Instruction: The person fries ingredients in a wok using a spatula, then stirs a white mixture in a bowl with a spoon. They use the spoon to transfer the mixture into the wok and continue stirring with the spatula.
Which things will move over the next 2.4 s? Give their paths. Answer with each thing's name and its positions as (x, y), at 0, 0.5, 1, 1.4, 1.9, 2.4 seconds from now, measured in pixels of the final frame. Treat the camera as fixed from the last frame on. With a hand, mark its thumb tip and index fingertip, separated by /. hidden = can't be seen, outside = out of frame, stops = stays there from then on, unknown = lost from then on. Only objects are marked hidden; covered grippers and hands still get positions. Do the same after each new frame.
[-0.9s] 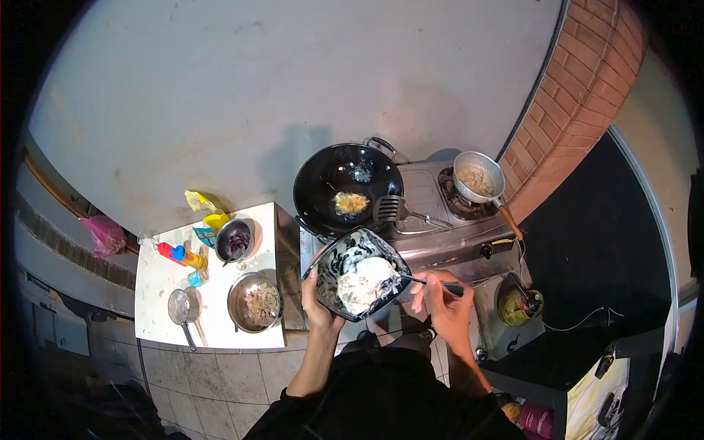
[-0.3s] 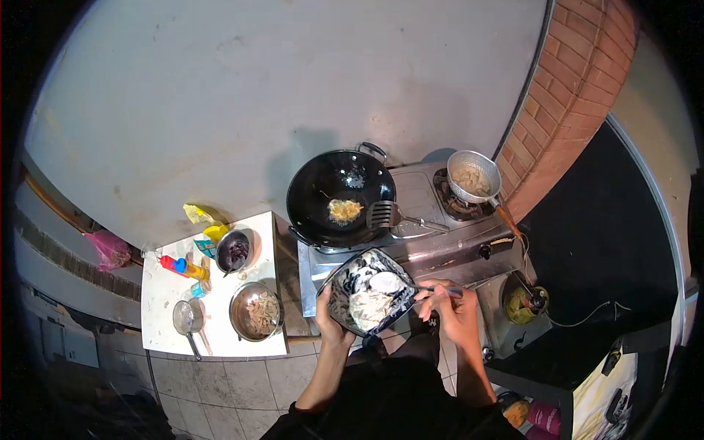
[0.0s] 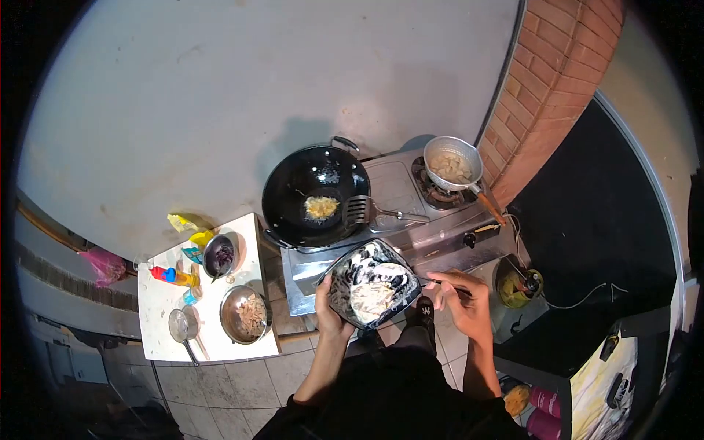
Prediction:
square black bowl of white mixture: (370, 284) (398, 256) (373, 263) (352, 307) (310, 272) (261, 261)
metal spoon: (421, 280) (439, 255) (413, 250) (383, 282) (348, 255) (300, 251)
slotted metal spatula: (383, 212) (383, 212) (387, 214) (377, 221) (374, 188) (342, 202)
left hand: (325, 277)/(344, 261) (355, 250)/(370, 238) (331, 277)/(339, 254) (319, 335)/(320, 311) (270, 290)/(282, 267) (221, 271)/(234, 254)
right hand: (444, 288)/(430, 276) (450, 261)/(450, 250) (445, 227)/(438, 212) (409, 225)/(408, 215) (402, 197)/(405, 193) (356, 198)/(359, 202)

